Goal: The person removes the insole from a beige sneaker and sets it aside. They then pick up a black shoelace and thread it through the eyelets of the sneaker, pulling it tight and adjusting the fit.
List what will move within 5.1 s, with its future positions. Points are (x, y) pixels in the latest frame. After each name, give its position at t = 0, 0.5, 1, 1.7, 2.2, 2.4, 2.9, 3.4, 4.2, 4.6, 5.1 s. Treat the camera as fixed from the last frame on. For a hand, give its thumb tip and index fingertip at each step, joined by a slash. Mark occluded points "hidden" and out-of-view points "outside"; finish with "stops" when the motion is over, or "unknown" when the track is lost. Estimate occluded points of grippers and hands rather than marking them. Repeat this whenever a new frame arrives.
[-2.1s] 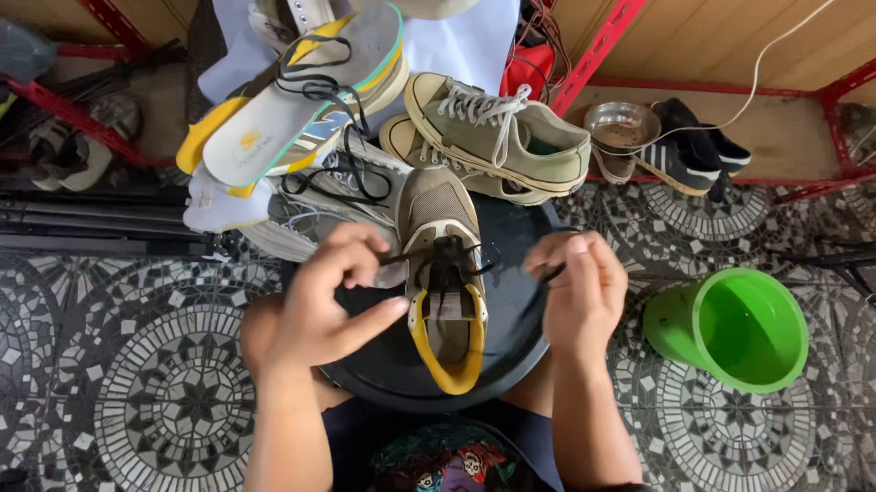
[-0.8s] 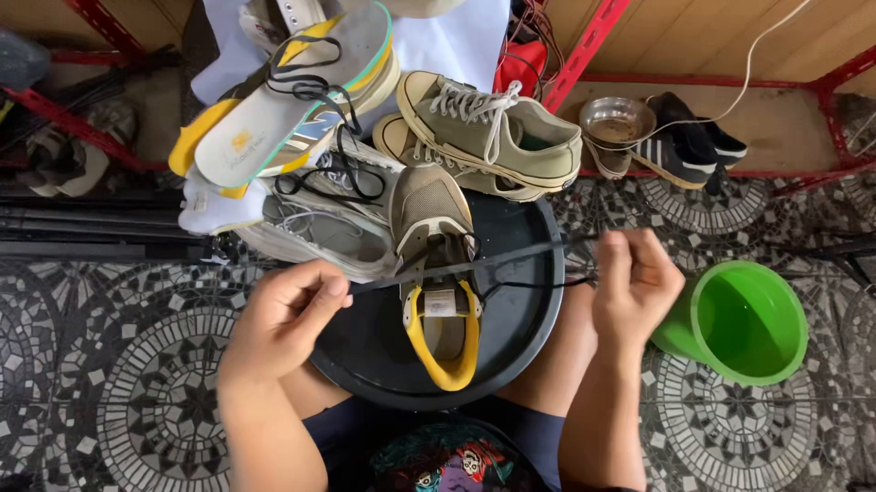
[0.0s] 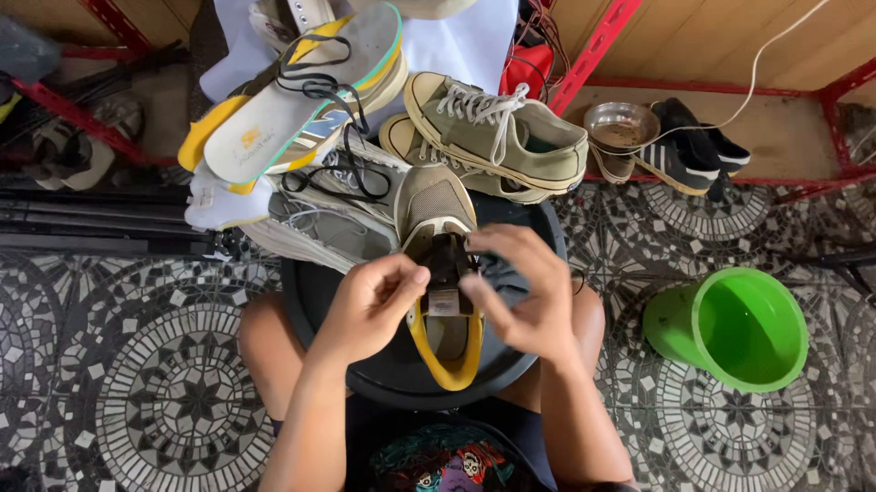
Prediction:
black shoelace: (446, 260) (437, 260) (423, 250) (426, 261) (436, 254) (435, 254) (445, 253) (443, 246) (436, 245) (434, 246) (446, 255)
left hand: (428, 272)/(426, 299) (431, 244)/(425, 269) (427, 282)/(410, 243) (410, 268)/(417, 237) stops
right hand: (463, 275)/(466, 247) (438, 253)/(430, 246) (430, 226)/(429, 226) (433, 246)/(432, 236) (429, 260)/(436, 249) (426, 253)/(432, 246) (429, 250)/(429, 242) (426, 249)/(431, 245) (429, 243)/(437, 243) (425, 246)/(431, 245) (423, 262)/(427, 238)

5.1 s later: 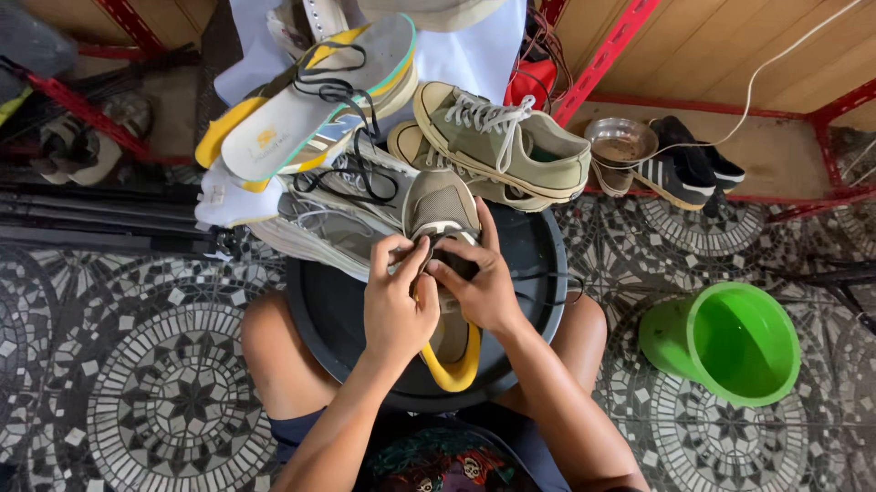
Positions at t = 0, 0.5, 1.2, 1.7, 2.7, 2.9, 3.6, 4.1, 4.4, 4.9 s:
black shoelace: (452, 260) (452, 257) (451, 253) (454, 273) (457, 260) (468, 255) (460, 264) (467, 257) (473, 253) (475, 253)
left hand: (416, 275)/(428, 241) (417, 273)/(430, 239) (413, 272)/(426, 235) (418, 265)/(426, 239) (452, 280)/(457, 272) (468, 282)/(480, 276) (433, 267)/(452, 274) (459, 276)/(474, 273) (466, 276)/(473, 276) (472, 275)/(474, 276)
right hand: (429, 266)/(433, 242) (433, 263)/(432, 239) (435, 260)/(431, 254) (459, 327)/(453, 321) (464, 288)/(466, 291) (469, 291)/(469, 290) (462, 295)/(462, 291) (466, 291)/(469, 287) (474, 285)/(479, 280) (477, 279)/(480, 269)

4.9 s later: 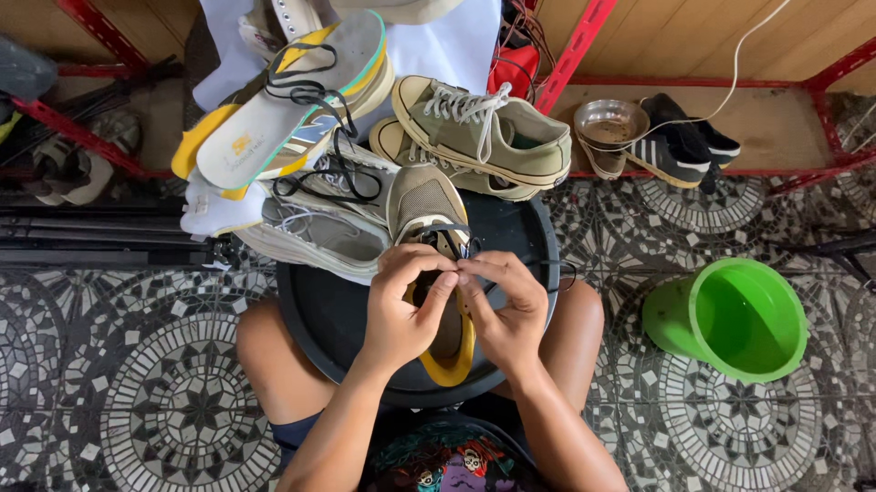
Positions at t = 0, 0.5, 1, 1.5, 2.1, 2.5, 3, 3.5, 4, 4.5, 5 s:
black shoelace: (454, 246) (452, 234) (450, 236) (454, 237) (448, 238) (448, 238) (442, 242) (449, 246) (435, 262) (438, 286) (448, 259)
left hand: (453, 268)/(455, 269) (452, 268)/(457, 273) (452, 269)/(458, 271) (454, 269)/(461, 268) (449, 261)/(458, 251) (444, 259)/(454, 255) (443, 281)/(463, 258) (439, 194)/(441, 180) (434, 180)/(441, 176) stops
right hand: (459, 273)/(461, 262) (445, 279)/(433, 248) (443, 273)/(425, 271) (451, 269)/(425, 261) (449, 265)/(433, 284) (448, 265)/(429, 277) (458, 263)/(444, 274) (423, 290)/(419, 299) (420, 332)/(428, 342) (439, 445)/(458, 448) (463, 315)/(443, 338)

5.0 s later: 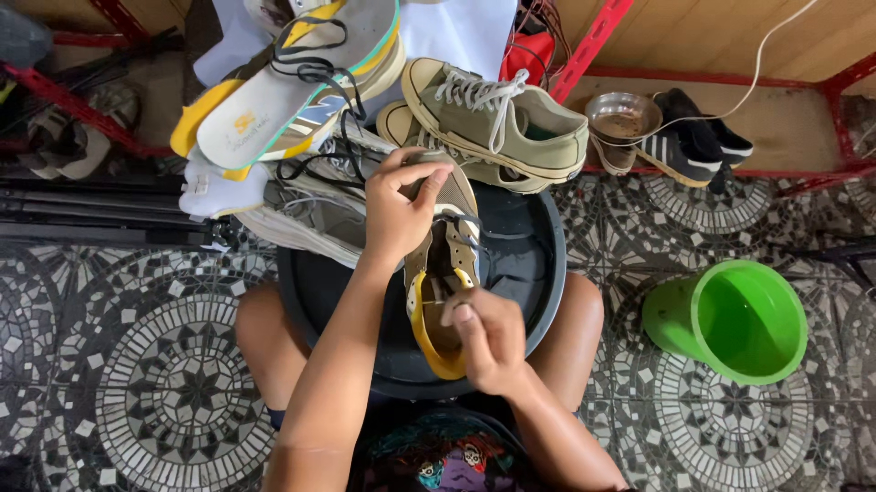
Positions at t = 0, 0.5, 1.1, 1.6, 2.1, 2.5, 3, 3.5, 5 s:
black shoelace: (456, 250) (459, 246) (446, 253) (446, 273) (464, 253) (447, 253) (431, 298) (432, 280) (434, 297)
right hand: (469, 309)/(448, 332) (436, 307)/(479, 245) (429, 313)/(446, 330) (417, 362)/(451, 392) (442, 312)/(484, 292) (427, 297)/(453, 304) (422, 422)/(433, 422) (413, 352)/(446, 339) (439, 361)/(438, 360)

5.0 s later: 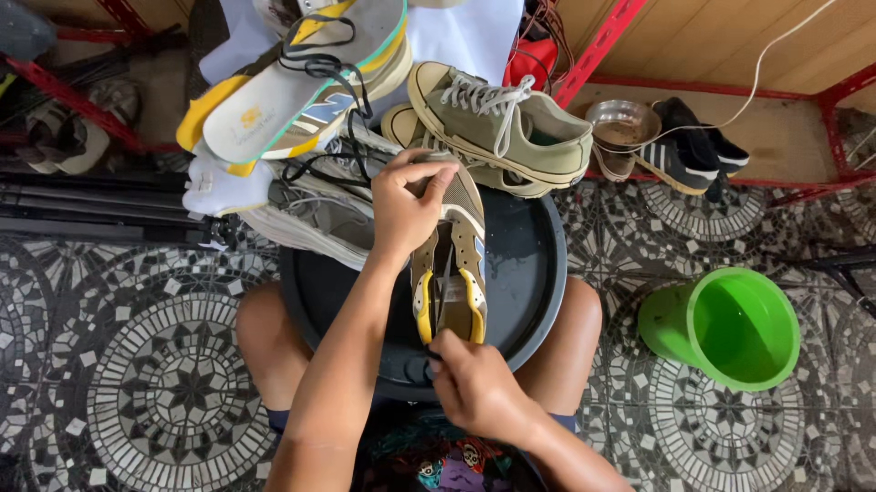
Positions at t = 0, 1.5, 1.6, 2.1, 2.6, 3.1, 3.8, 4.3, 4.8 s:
black shoelace: (438, 298) (434, 296) (433, 297) (434, 301) (437, 305) (443, 307) (456, 324) (456, 324) (447, 315)
left hand: (451, 169)/(456, 162) (450, 208)/(436, 217) (451, 209)/(434, 220) (469, 226)/(452, 229) (450, 196)/(469, 188) (446, 219)/(453, 206) (436, 229)/(433, 216) (434, 228)/(440, 210) (444, 194)/(458, 189)
right hand: (443, 362)/(442, 361) (435, 330)/(437, 333) (436, 329)/(439, 332) (438, 329)/(441, 332) (441, 344)/(441, 342) (427, 342)/(437, 331) (460, 218)/(455, 217) (466, 214)/(464, 213) (430, 325)/(455, 304)

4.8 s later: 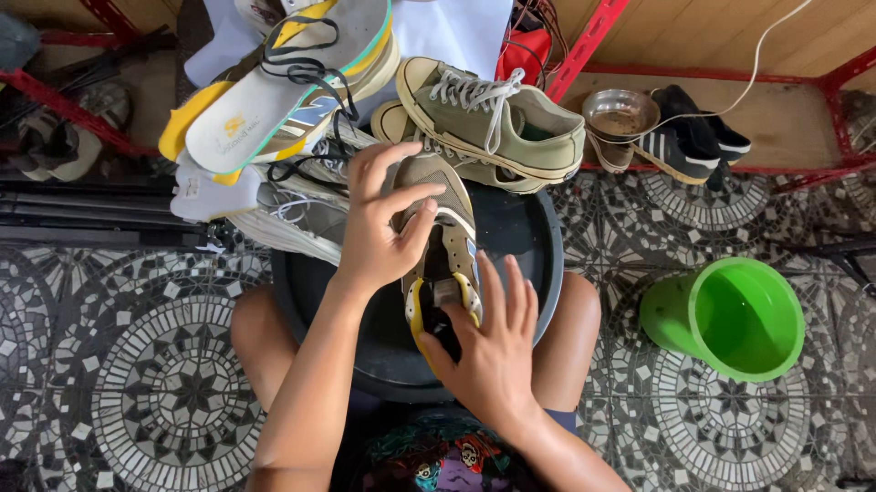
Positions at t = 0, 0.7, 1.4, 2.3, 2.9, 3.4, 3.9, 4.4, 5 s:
black shoelace: (438, 317) (437, 314) (432, 296) (436, 292) (433, 295) (455, 286) (437, 312) (449, 290) (448, 316)
left hand: (430, 195)/(445, 189) (426, 185)/(449, 180) (423, 177)/(446, 178) (423, 171)/(445, 179) (423, 174)/(446, 179) (393, 242)/(408, 237) (432, 278)/(451, 244) (466, 306)/(445, 332) (342, 252)/(321, 238)
right hand: (422, 327)/(447, 306) (436, 325)/(442, 328) (442, 330)/(434, 341) (429, 335)/(441, 351) (430, 350)/(437, 358) (508, 268)/(470, 274) (417, 410)/(430, 358) (456, 275)/(454, 285) (518, 244)/(512, 264)

